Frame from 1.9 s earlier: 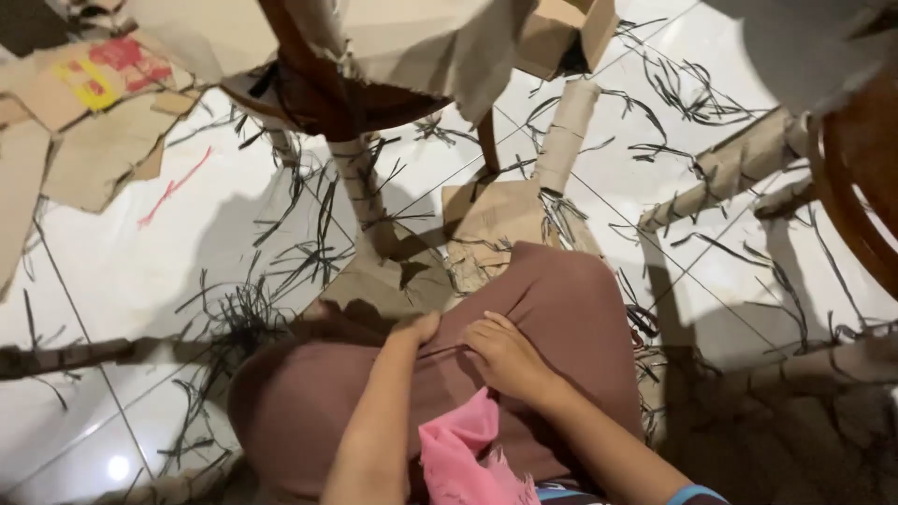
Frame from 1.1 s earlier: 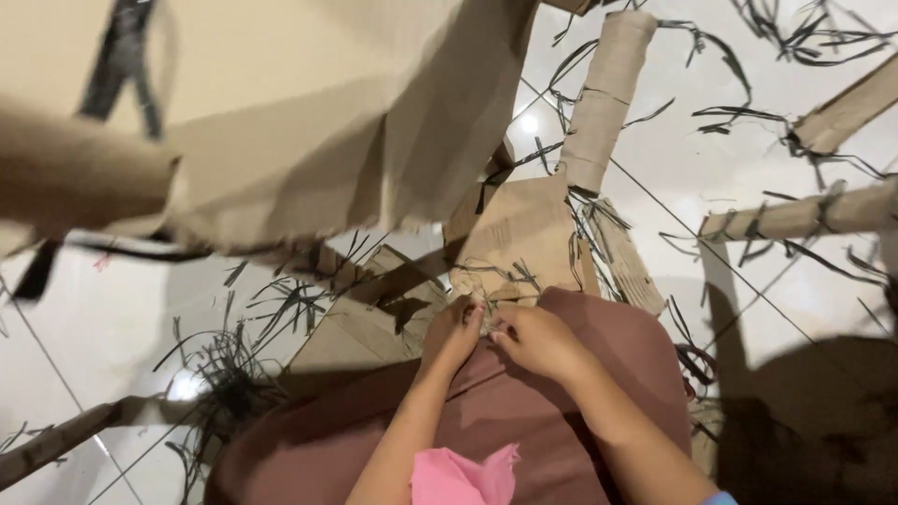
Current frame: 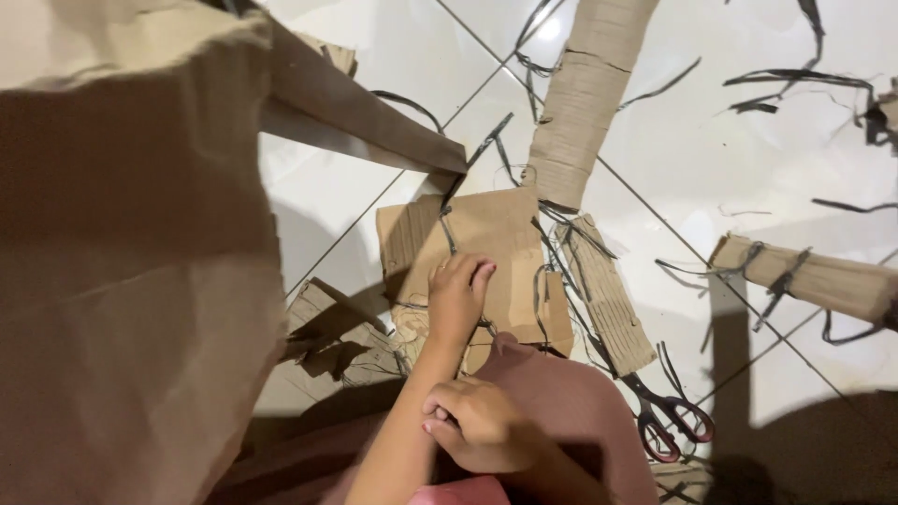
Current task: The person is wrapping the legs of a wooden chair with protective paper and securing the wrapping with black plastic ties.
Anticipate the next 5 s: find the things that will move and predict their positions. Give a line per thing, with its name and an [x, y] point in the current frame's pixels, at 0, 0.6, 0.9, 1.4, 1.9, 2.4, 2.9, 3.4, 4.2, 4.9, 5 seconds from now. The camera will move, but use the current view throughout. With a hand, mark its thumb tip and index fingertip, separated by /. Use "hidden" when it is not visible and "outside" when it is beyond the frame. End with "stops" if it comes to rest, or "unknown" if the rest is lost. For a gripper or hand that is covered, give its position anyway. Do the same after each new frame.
black plastic tie: [530, 84] [530, 84] [529, 77] [537, 199] [434, 376] [336, 434] [308, 425] [332, 316] [321, 305] [306, 332] [303, 342]
left hand: [491, 266]/[491, 264] [560, 198]/[551, 158] [578, 139]/[549, 98] [530, 311]/[544, 284] [373, 446]/[396, 403] [273, 495]/[297, 454] [292, 436]/[297, 436] [248, 376]/[257, 361] [274, 328]/[277, 310] [279, 388]/[283, 385] [280, 397]/[283, 389]
right hand: [430, 420]/[434, 420] [456, 384]/[447, 378] [477, 324]/[465, 333] [535, 303]/[542, 278] [406, 422]/[404, 388] [402, 420]/[389, 413] [315, 454]/[310, 451] [428, 316]/[426, 312] [337, 299]/[332, 297] [334, 344]/[337, 344] [327, 356]/[322, 350]

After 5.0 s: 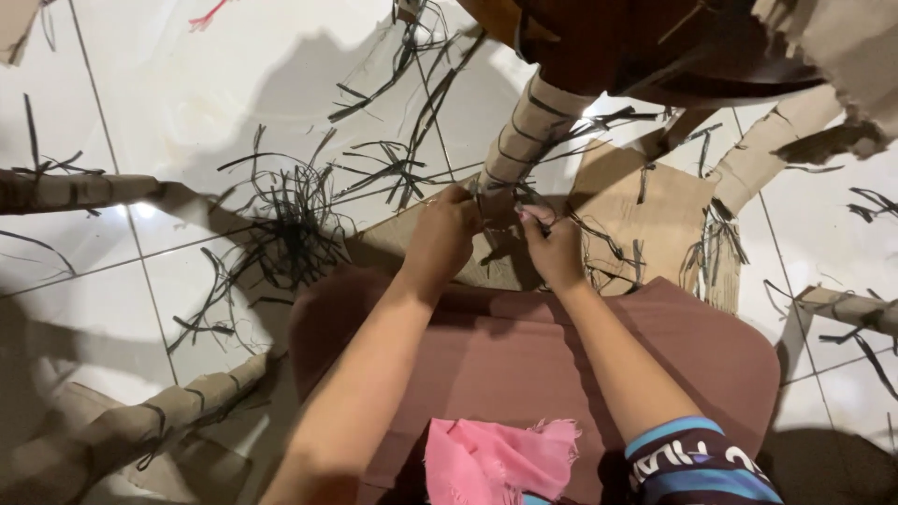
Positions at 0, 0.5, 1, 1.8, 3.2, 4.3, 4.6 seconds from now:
left hand: [472, 228]/[476, 222] [505, 220]/[523, 210] [507, 217]/[504, 199] [499, 222]/[490, 190] [502, 244]/[511, 228] [461, 191]/[469, 194] [467, 194]/[483, 184]
right hand: [525, 216]/[519, 210] [506, 231]/[504, 225] [519, 218]/[525, 197] [512, 223]/[509, 208] [502, 221]/[502, 207] [519, 214]/[523, 213] [523, 212]/[529, 211]

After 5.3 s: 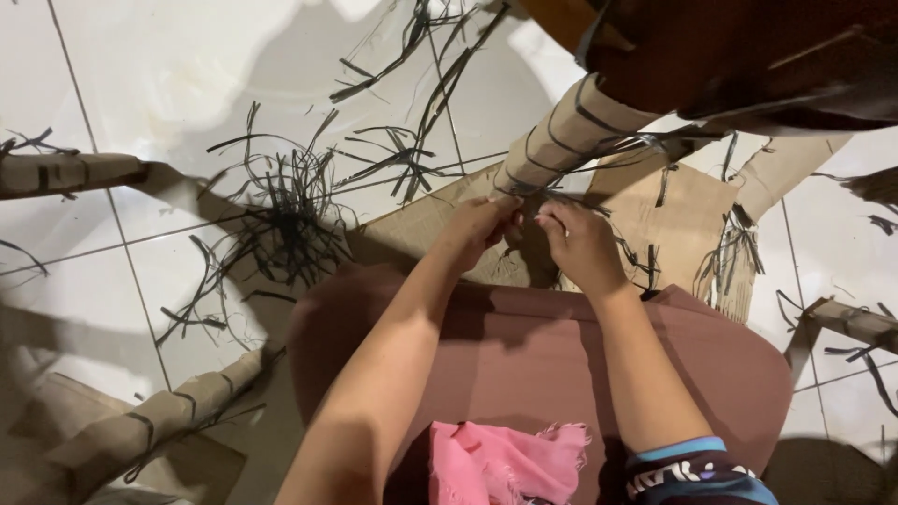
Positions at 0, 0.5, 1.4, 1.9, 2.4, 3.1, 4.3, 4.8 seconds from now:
left hand: [522, 202]/[517, 212] [525, 210]/[521, 209] [524, 209]/[521, 213] [521, 205]/[517, 214] [518, 205]/[516, 213] [518, 210]/[513, 219] [516, 212]/[514, 208] [501, 213]/[498, 207]
right hand: [537, 218]/[538, 214] [543, 221]/[557, 230] [523, 239]/[520, 240] [528, 215]/[532, 213] [528, 220]/[529, 218] [526, 214]/[533, 204] [529, 208]/[531, 199] [547, 203]/[545, 197]

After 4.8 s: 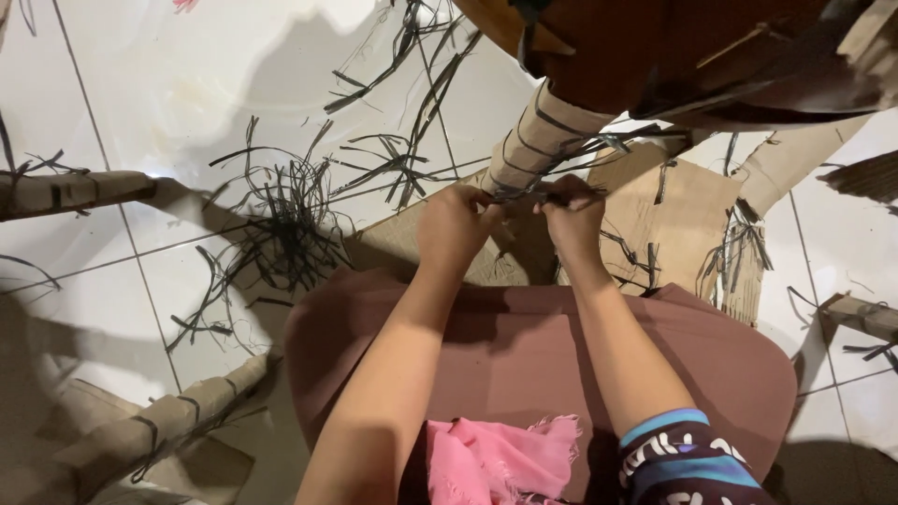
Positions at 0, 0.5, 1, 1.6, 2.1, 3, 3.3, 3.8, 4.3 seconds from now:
left hand: [494, 214]/[492, 208] [464, 231]/[456, 204] [468, 228]/[458, 188] [462, 210]/[459, 198] [489, 218]/[478, 179] [500, 273]/[488, 258] [537, 325]/[536, 320] [673, 479]/[722, 481] [690, 492]/[717, 470]
right hand: [543, 203]/[540, 196] [522, 260]/[519, 222] [518, 220]/[526, 228] [519, 214]/[525, 225] [504, 207]/[526, 204] [534, 251]/[533, 234] [541, 300]/[531, 280] [694, 473]/[686, 476] [765, 498]/[749, 488]

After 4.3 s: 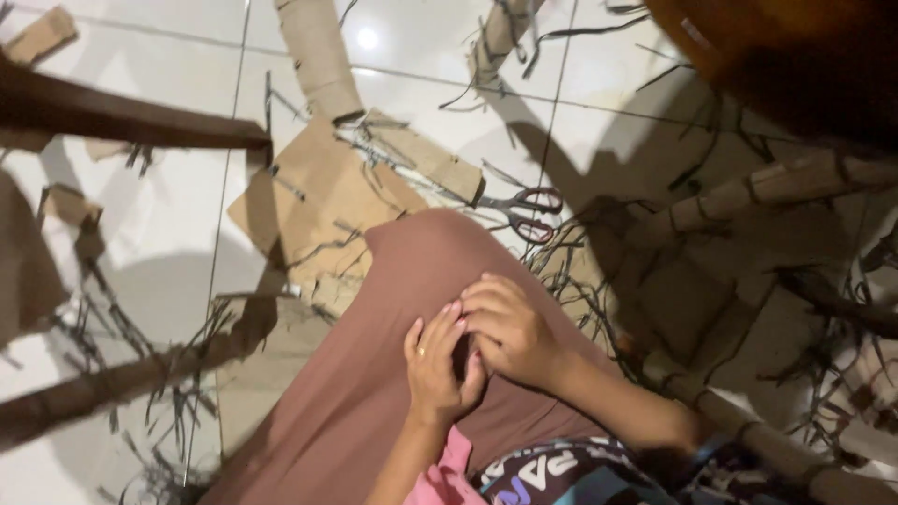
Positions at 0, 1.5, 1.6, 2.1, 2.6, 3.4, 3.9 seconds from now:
bunch of black plastic ties: [572, 278] [556, 285] [544, 268] [259, 245] [278, 269] [264, 293] [271, 283]
left hand: [473, 354]/[466, 321] [461, 390]/[474, 371] [458, 394]/[474, 376] [278, 411]/[246, 383] [279, 335]/[223, 298] [192, 367]/[213, 334] [194, 368]/[227, 337]
right hand: [479, 316]/[463, 325] [548, 255]/[556, 257] [544, 245]/[545, 222] [229, 200]/[208, 172] [282, 219]/[289, 208] [289, 234]/[263, 209] [310, 185]/[298, 182]

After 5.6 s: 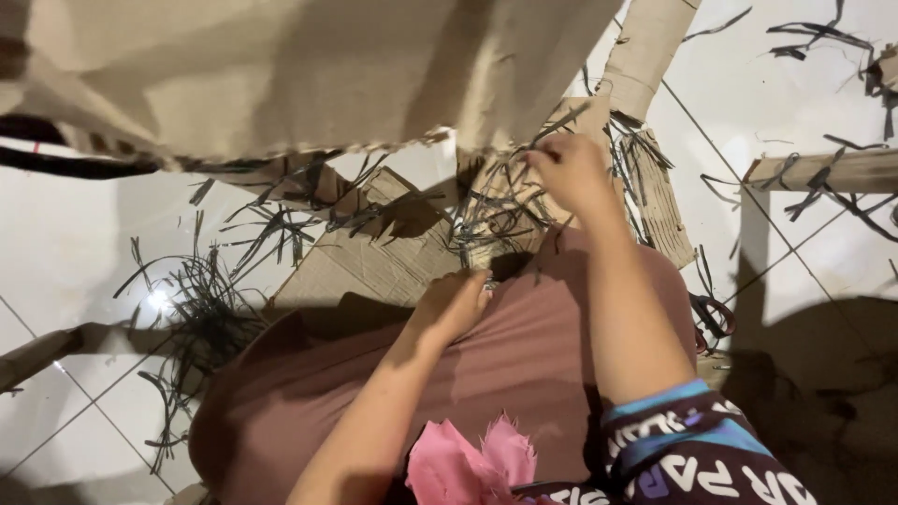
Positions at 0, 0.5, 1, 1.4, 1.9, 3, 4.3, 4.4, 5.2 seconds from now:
black plastic tie: [544, 140] [588, 171] [440, 141] [392, 151] [383, 202] [385, 216] [391, 218] [392, 219] [395, 228]
left hand: [489, 300]/[490, 285] [488, 299]/[487, 283] [320, 280]/[307, 253] [330, 197]/[327, 158] [324, 226]/[330, 224] [337, 227]/[350, 229] [397, 242]/[392, 248] [399, 263]/[398, 266] [390, 239]/[395, 236]
right hand: [525, 168]/[530, 166] [591, 169]/[583, 166] [474, 154]/[465, 147] [403, 140]/[414, 137] [424, 186]/[426, 178] [412, 223]/[416, 206] [401, 224]/[397, 228] [401, 225]/[393, 236] [425, 253]/[420, 257]

